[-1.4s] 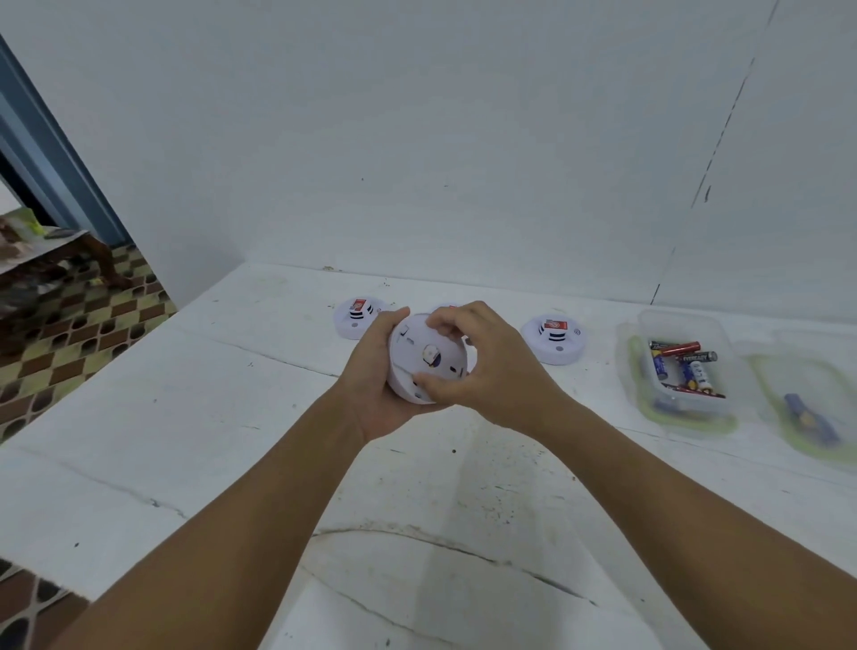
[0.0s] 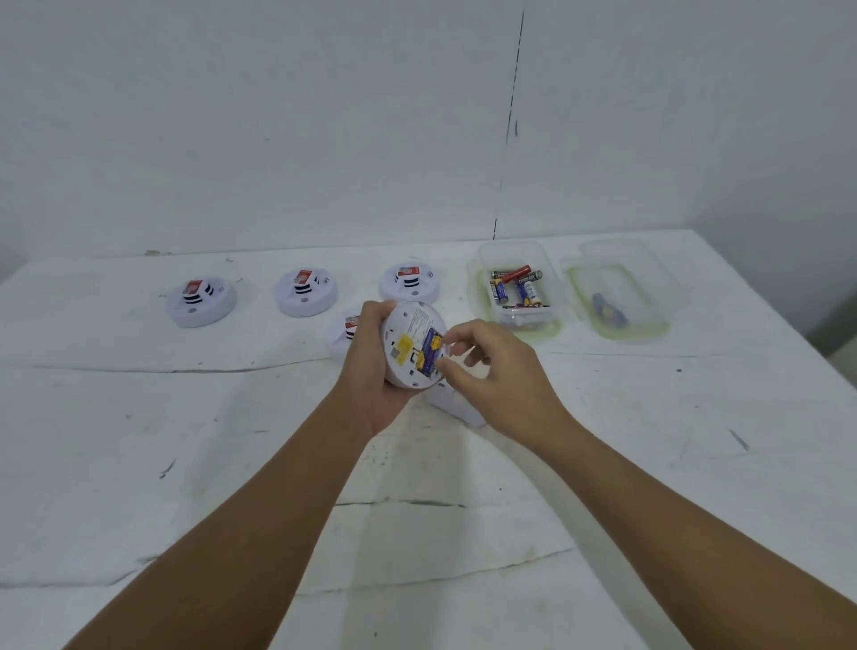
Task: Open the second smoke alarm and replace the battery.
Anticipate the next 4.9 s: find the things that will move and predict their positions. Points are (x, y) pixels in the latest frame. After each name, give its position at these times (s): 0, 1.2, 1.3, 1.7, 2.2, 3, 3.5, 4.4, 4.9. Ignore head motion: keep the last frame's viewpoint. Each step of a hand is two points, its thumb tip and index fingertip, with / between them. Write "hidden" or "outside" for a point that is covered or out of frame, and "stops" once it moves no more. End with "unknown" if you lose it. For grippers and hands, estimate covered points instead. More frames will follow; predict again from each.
round white smoke alarm: (414, 346) (403, 349) (404, 347) (408, 348) (415, 343) (394, 333) (389, 336) (391, 334) (439, 317)
blue and yellow battery: (433, 354) (422, 356) (422, 355) (426, 355) (434, 349) (458, 346) (438, 354) (447, 346) (482, 348)
blue and yellow battery: (424, 348) (413, 352) (413, 351) (415, 352) (424, 351) (404, 337) (399, 342) (405, 336) (480, 327)
left hand: (398, 312)/(428, 322) (392, 311)/(420, 324) (392, 311)/(421, 323) (395, 312)/(423, 327) (401, 307)/(428, 315) (376, 298)/(407, 309) (378, 300)/(407, 316) (375, 296)/(405, 305) (421, 273)/(447, 282)
right hand: (441, 362)/(445, 346) (413, 381)/(423, 349) (413, 379)/(425, 349) (416, 380)/(431, 347) (432, 338)/(445, 334) (416, 340)/(417, 323) (398, 355)/(404, 322) (405, 343)/(405, 325) (482, 331)/(465, 312)

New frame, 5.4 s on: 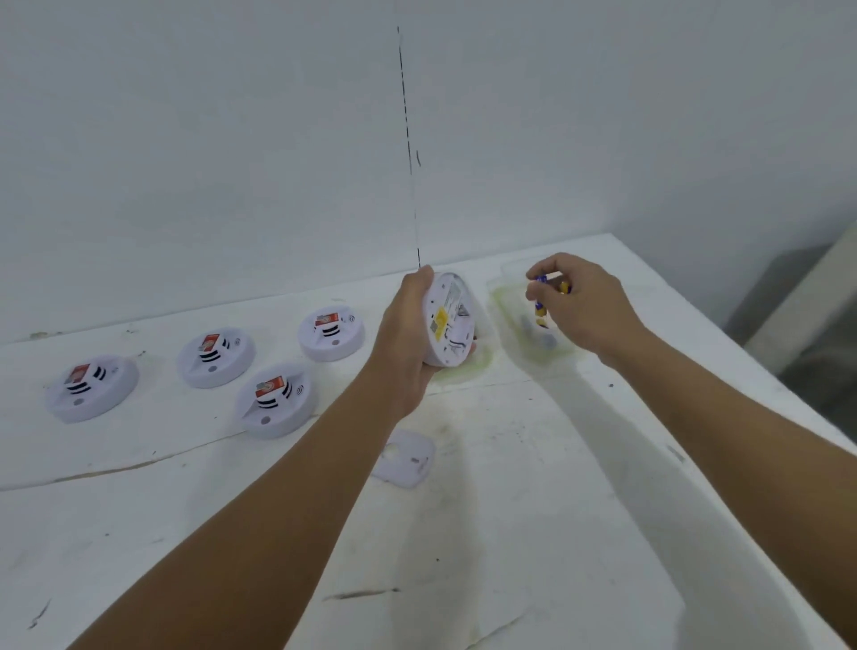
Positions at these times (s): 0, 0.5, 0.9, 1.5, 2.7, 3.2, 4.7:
round white smoke alarm: (449, 319) (459, 305) (448, 307) (416, 313) (359, 323) (368, 321) (339, 353)
blue and yellow battery: (561, 285) (538, 318) stops
blue and yellow battery: hidden hidden hidden hidden (423, 326) (425, 318) (354, 339)
left hand: (430, 273)/(452, 290) (443, 257)/(458, 273) (430, 259)/(453, 274) (396, 266)/(421, 282) (335, 282)/(364, 294) (344, 281)/(371, 291) (310, 315)/(349, 320)
right hand: (537, 284)/(530, 278) (537, 300)/(534, 297) (545, 287)/(542, 297) (542, 270)/(526, 260) (428, 343)/(428, 328) (433, 312)/(425, 307) (355, 347)/(371, 335)

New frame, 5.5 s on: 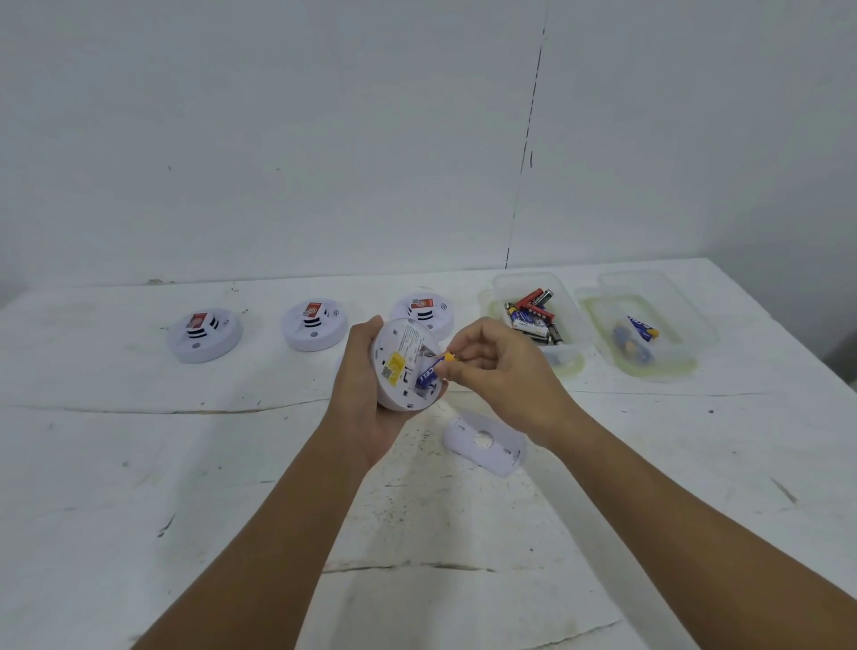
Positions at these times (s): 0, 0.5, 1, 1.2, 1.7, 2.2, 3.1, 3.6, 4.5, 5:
round white smoke alarm: (407, 365) (411, 356) (419, 350) (421, 350) (419, 352) (420, 350) (434, 342) (441, 338) (453, 323) (461, 313)
blue and yellow battery: (434, 370) (437, 363) (447, 356) (449, 356) (445, 357) (448, 355) (456, 351) (458, 348) (459, 335) (467, 325)
left hand: (384, 323)/(419, 327) (385, 314)/(425, 318) (393, 304)/(437, 308) (396, 306)/(441, 311) (398, 308)/(444, 315) (399, 306)/(444, 311) (421, 297)/(459, 305) (431, 292)/(465, 308) (444, 280)/(466, 293) (451, 272)/(472, 285)
right hand: (438, 370)/(453, 351) (448, 359)/(449, 344) (447, 363)/(452, 334) (440, 361)/(455, 337) (450, 361)/(454, 339) (440, 359)/(454, 337) (457, 355)/(467, 354) (459, 355)/(463, 345) (528, 303)/(515, 298) (533, 304)/(525, 312)

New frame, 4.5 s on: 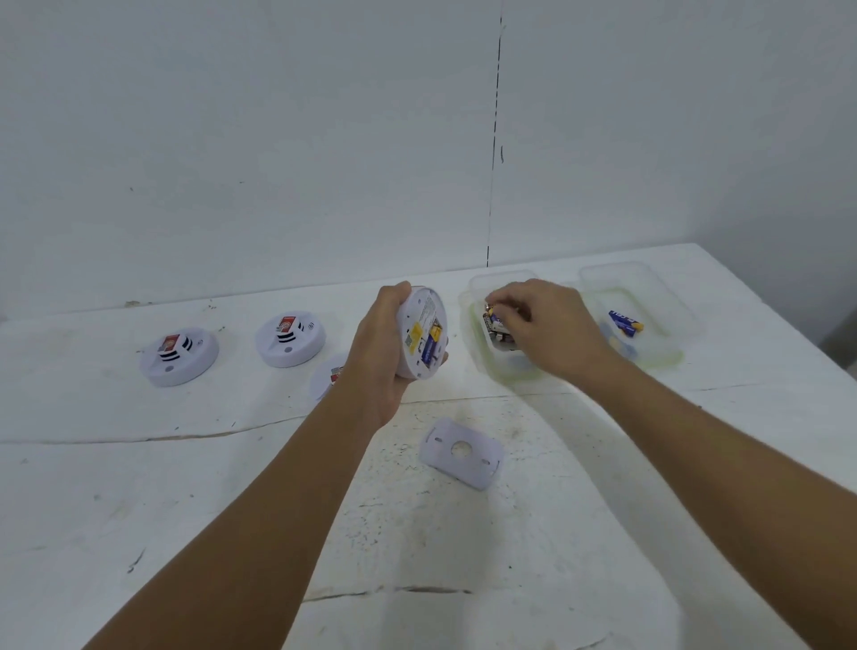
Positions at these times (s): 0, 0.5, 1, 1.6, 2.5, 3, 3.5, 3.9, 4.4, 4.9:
round white smoke alarm: (422, 332) (431, 321) (431, 319) (435, 325) (426, 348) (399, 365) (400, 361) (407, 349) (409, 348) (402, 352)
blue and yellow battery: (430, 344) (438, 334) (439, 331) (443, 337) (443, 356) (418, 367) (416, 365) (426, 350) (429, 350) (421, 354)
blue and yellow battery: hidden hidden (495, 317) (499, 319) (465, 343) (424, 370) (420, 373) (430, 363) (430, 362) (423, 368)
left hand: (409, 289)/(434, 301) (418, 280)/(441, 291) (420, 278)/(442, 290) (424, 283)/(442, 293) (406, 304)/(444, 313) (372, 325)/(413, 328) (376, 318)/(419, 323) (385, 304)/(435, 312) (383, 303)/(432, 313) (378, 307)/(427, 308)
right hand: (501, 306)/(488, 302) (510, 305)/(503, 314) (497, 317)/(491, 311) (496, 337)/(498, 307) (446, 369)/(461, 332) (435, 379)/(430, 354) (418, 397)/(419, 371) (429, 386)/(429, 354) (427, 384)/(429, 348) (416, 384)/(423, 343)

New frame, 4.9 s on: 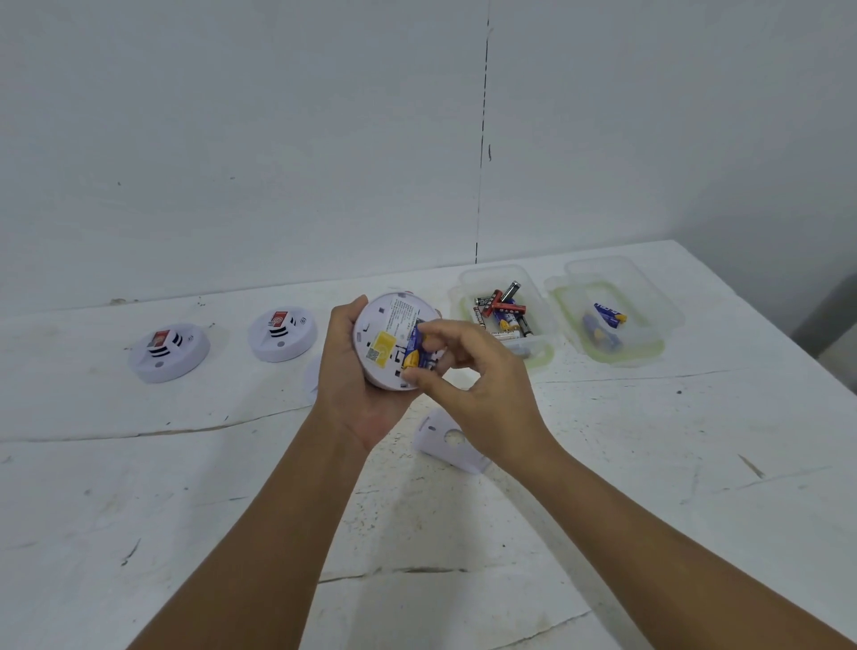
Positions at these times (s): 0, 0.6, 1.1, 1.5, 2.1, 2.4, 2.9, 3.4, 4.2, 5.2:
round white smoke alarm: (396, 340) (386, 348) (390, 340) (395, 338) (395, 362) (385, 364) (372, 359) (377, 379) (380, 373) (416, 371)
white mounting plate: (449, 441) (449, 441) (449, 441) (449, 441) (449, 441) (441, 435) (443, 380) (388, 365) (386, 369) hidden
blue and yellow battery: (415, 343) (406, 346) (410, 338) (413, 338) (403, 368) (394, 370) (383, 363) hidden hidden hidden
blue and yellow battery: (418, 355) (406, 358) (417, 348) (421, 345) (410, 372) (401, 374) (390, 367) hidden hidden hidden
left hand: (373, 297)/(420, 298) (367, 310)/(412, 307) (368, 301)/(409, 299) (373, 298)/(417, 302) (377, 322)/(406, 323) (366, 322)/(397, 329) (351, 315)/(381, 321) (368, 330)/(405, 330) (366, 328)/(411, 332) (399, 343)/(399, 329)
right hand: (411, 371)/(417, 330) (404, 374)/(399, 348) (409, 365)/(411, 337) (406, 363)/(418, 342) (414, 396)/(441, 371) (432, 470)/(437, 413) (432, 407)/(436, 353) (380, 394)/(375, 347) (374, 395)/(371, 360) (434, 363)/(433, 331)

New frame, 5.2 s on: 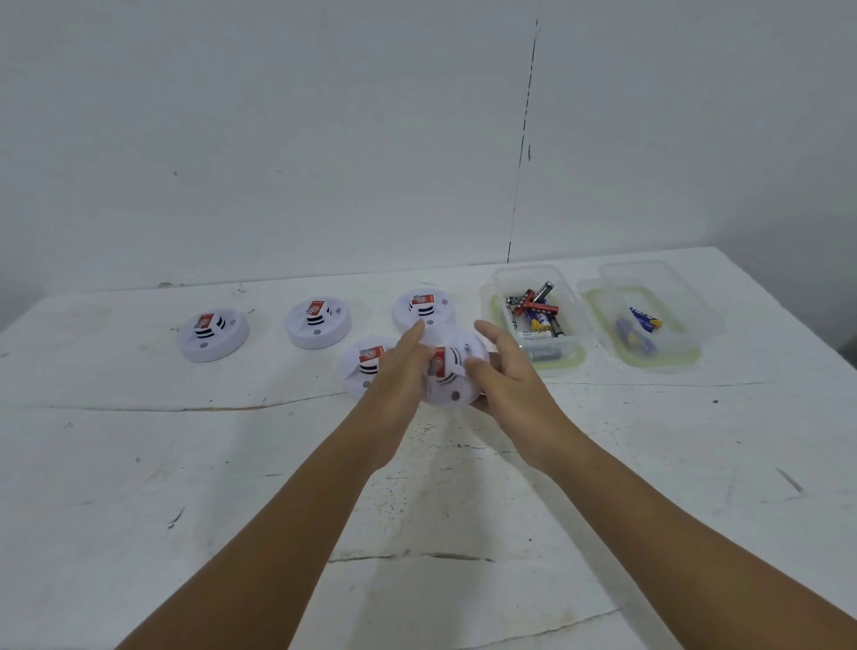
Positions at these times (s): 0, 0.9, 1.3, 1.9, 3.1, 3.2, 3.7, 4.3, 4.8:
round white smoke alarm: (450, 365) (455, 387) (455, 392) stops
left hand: (436, 336)/(433, 323) (424, 378)/(422, 347) (424, 384)/(422, 351) stops
right hand: (467, 358)/(468, 327) (483, 388)/(476, 348) (486, 409)/(474, 355) (460, 423)/(465, 356) (463, 426)/(462, 361) (462, 426)/(460, 362) (461, 426)/(460, 362) (460, 425)/(461, 361) (468, 419)/(461, 363)

